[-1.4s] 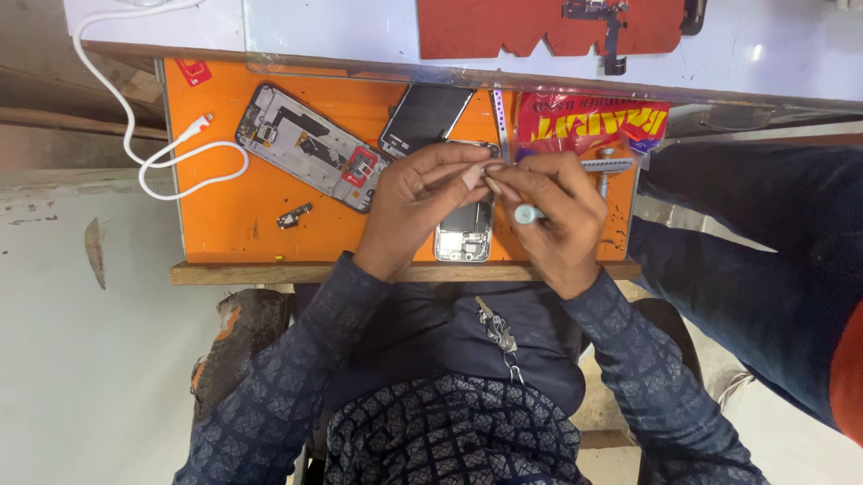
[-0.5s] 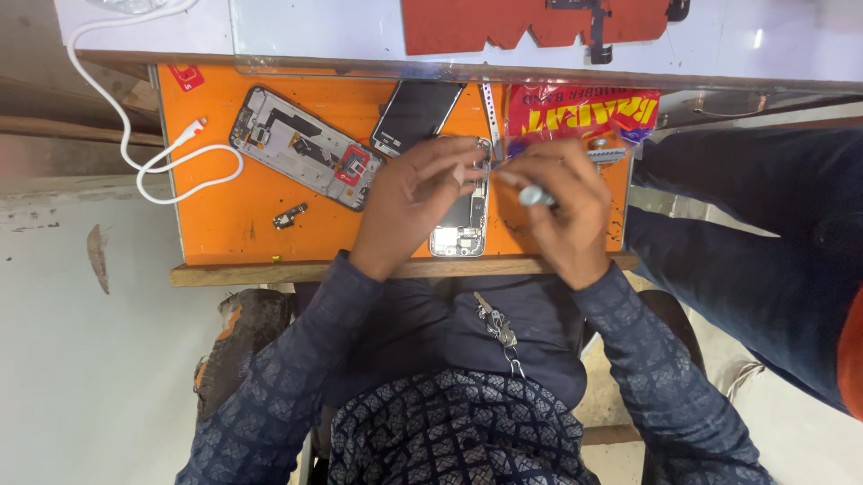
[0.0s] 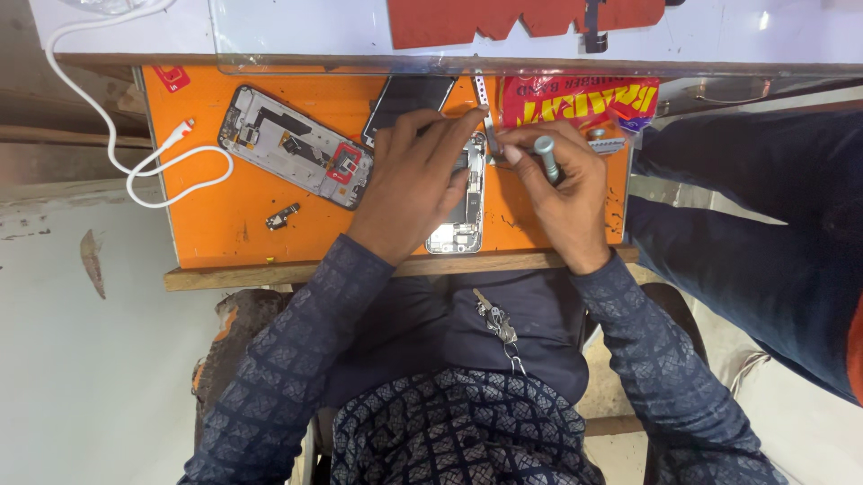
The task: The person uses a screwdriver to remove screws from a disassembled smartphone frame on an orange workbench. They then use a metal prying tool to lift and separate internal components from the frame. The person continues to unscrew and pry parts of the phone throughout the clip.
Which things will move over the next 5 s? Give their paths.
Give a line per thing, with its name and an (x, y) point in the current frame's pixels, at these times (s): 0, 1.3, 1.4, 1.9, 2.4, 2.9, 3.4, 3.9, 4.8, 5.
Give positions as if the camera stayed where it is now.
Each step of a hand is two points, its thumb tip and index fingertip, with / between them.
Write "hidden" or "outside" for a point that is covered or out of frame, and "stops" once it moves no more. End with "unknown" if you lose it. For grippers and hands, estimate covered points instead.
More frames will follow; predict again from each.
grey precision screwdriver: (547, 159) (540, 153) (541, 152) (540, 150) (536, 150) (526, 159) (530, 159) (529, 159) (544, 144) (535, 140)
small dark phone component: (495, 151) (481, 145) (481, 145) (482, 156) (483, 153) (476, 168) (478, 169) (476, 170) (495, 152) (485, 147)
left hand: (464, 179)/(477, 108) (462, 185)/(468, 120) (463, 180)/(466, 122) (465, 171)/(471, 148) (466, 171)/(472, 143) (464, 179)/(464, 158) (464, 177)/(460, 161) (469, 182)/(467, 163) (468, 188)/(479, 121) (467, 187)/(478, 123)
right hand: (512, 151)/(504, 140) (499, 155)/(497, 144) (498, 156)/(497, 145) (496, 159)/(487, 150) (501, 154)/(488, 158) (493, 165)/(483, 180) (497, 159)/(484, 163) (486, 173)/(485, 162) (508, 153)/(506, 143) (500, 150)/(498, 137)

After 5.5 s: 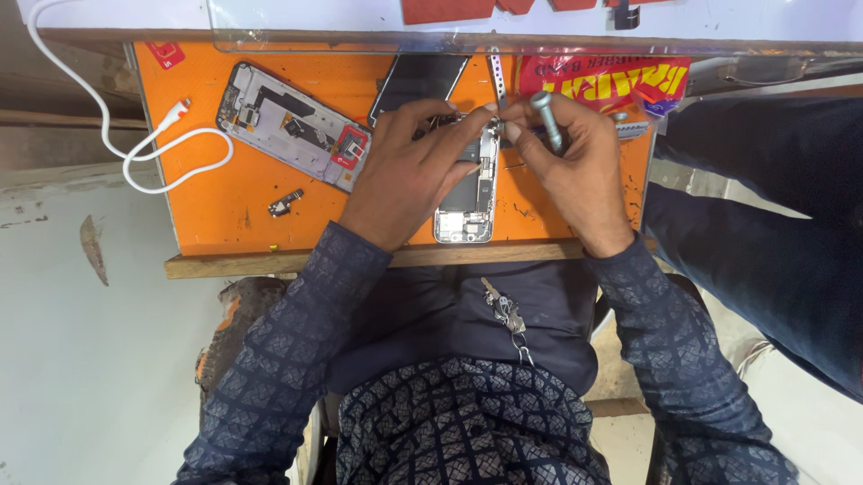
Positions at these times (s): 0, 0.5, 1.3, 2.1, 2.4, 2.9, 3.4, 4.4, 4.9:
grey precision screwdriver: (549, 121) (544, 119) (547, 117) (552, 117) (554, 120) (545, 150) (535, 158) (525, 157) (520, 156)
small dark phone component: (495, 128) (493, 124) (493, 131) (491, 136) (498, 131) (492, 153) stops
left hand: (478, 174)/(488, 106) (473, 174)/(475, 107) (477, 153)/(487, 114) (482, 153)/(490, 126) (483, 155)/(484, 137) (484, 163)/(474, 145) stops
right hand: (511, 130)/(504, 113) (512, 125)/(505, 112) (500, 132)/(506, 119) (498, 135)/(509, 116) (507, 131)/(509, 119) (505, 159)/(507, 143) (510, 162)/(501, 145) (518, 161)/(500, 143) (527, 164)/(501, 139)

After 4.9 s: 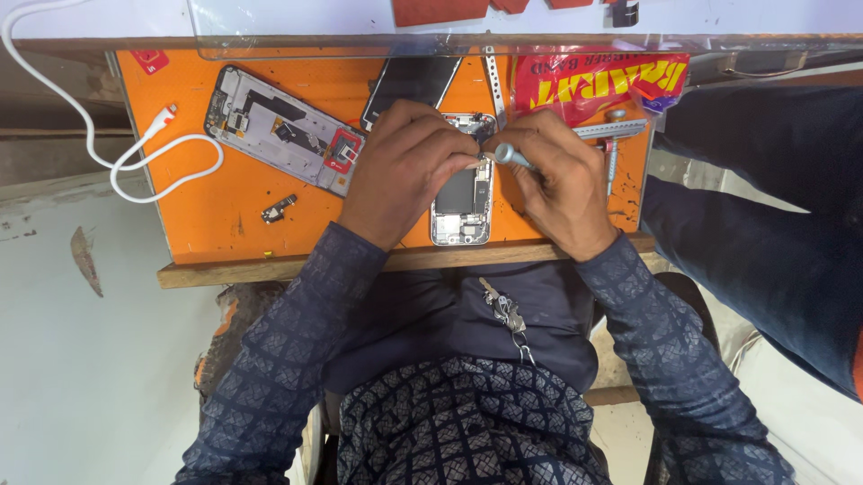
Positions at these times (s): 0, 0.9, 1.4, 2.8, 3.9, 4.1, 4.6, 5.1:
grey precision screwdriver: (515, 158) (531, 145) (531, 139) (499, 137) (592, 151) (576, 146) (541, 135) (541, 135)
small dark phone component: (483, 156) (480, 150) (480, 134) hidden hidden hidden hidden hidden
left hand: (475, 167)/(466, 150) (471, 161)/(479, 132) (468, 150)/(480, 98) (451, 154)/(450, 131) (450, 165)/(455, 140) (454, 164)/(462, 137) stops
right hand: (522, 166)/(495, 141) (490, 155)/(498, 141) (491, 150)/(497, 133) (476, 133)/(488, 124) (616, 142)/(582, 139) (538, 144)/(561, 136) (510, 138)/(526, 123) (508, 138)/(525, 121)

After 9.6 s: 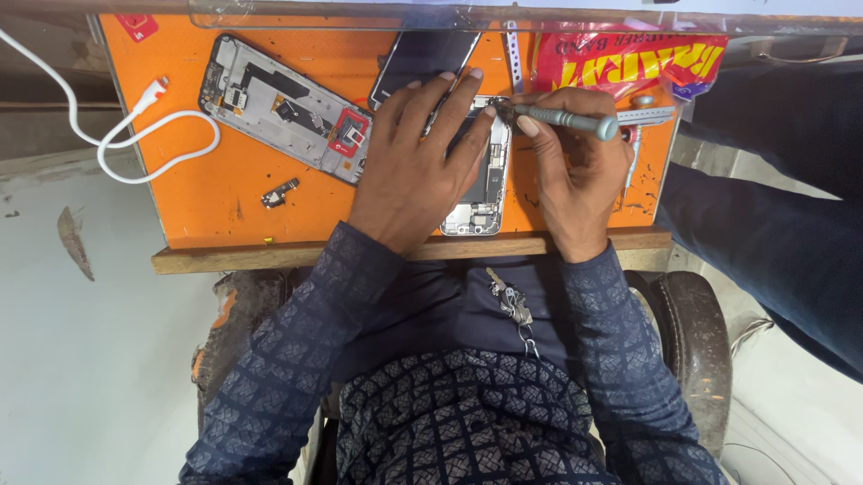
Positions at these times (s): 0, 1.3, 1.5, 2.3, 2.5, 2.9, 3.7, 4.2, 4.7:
grey precision screwdriver: (562, 120) (583, 112) (601, 122) (457, 131) (445, 131) (547, 128) (514, 139) stops
left hand: (484, 143)/(489, 105) (471, 125)/(470, 111) (479, 129)/(477, 113) (239, 142)/(231, 130) (247, 145)/(240, 135) (281, 150)/(275, 132) (541, 245)/(532, 222) (424, 167)/(399, 180) (425, 176)/(405, 186)
right hand: (525, 118)/(548, 103) (542, 117)/(563, 111) (565, 118)/(580, 113) (417, 145)/(467, 98) (408, 148)/(453, 107) (519, 152)/(570, 78) (571, 133)/(602, 101) (644, 45)/(641, 55) outside

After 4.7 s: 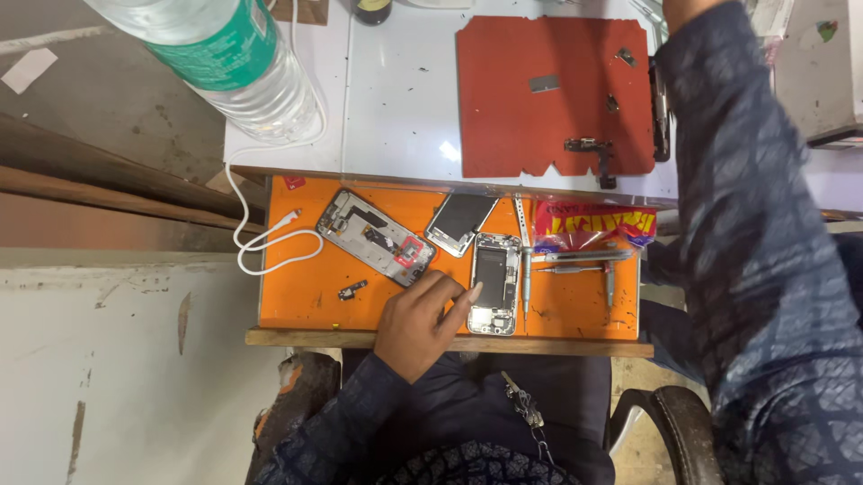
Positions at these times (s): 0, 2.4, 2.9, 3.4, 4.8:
left hand: (474, 298)/(458, 305) (475, 338)/(462, 342) stops

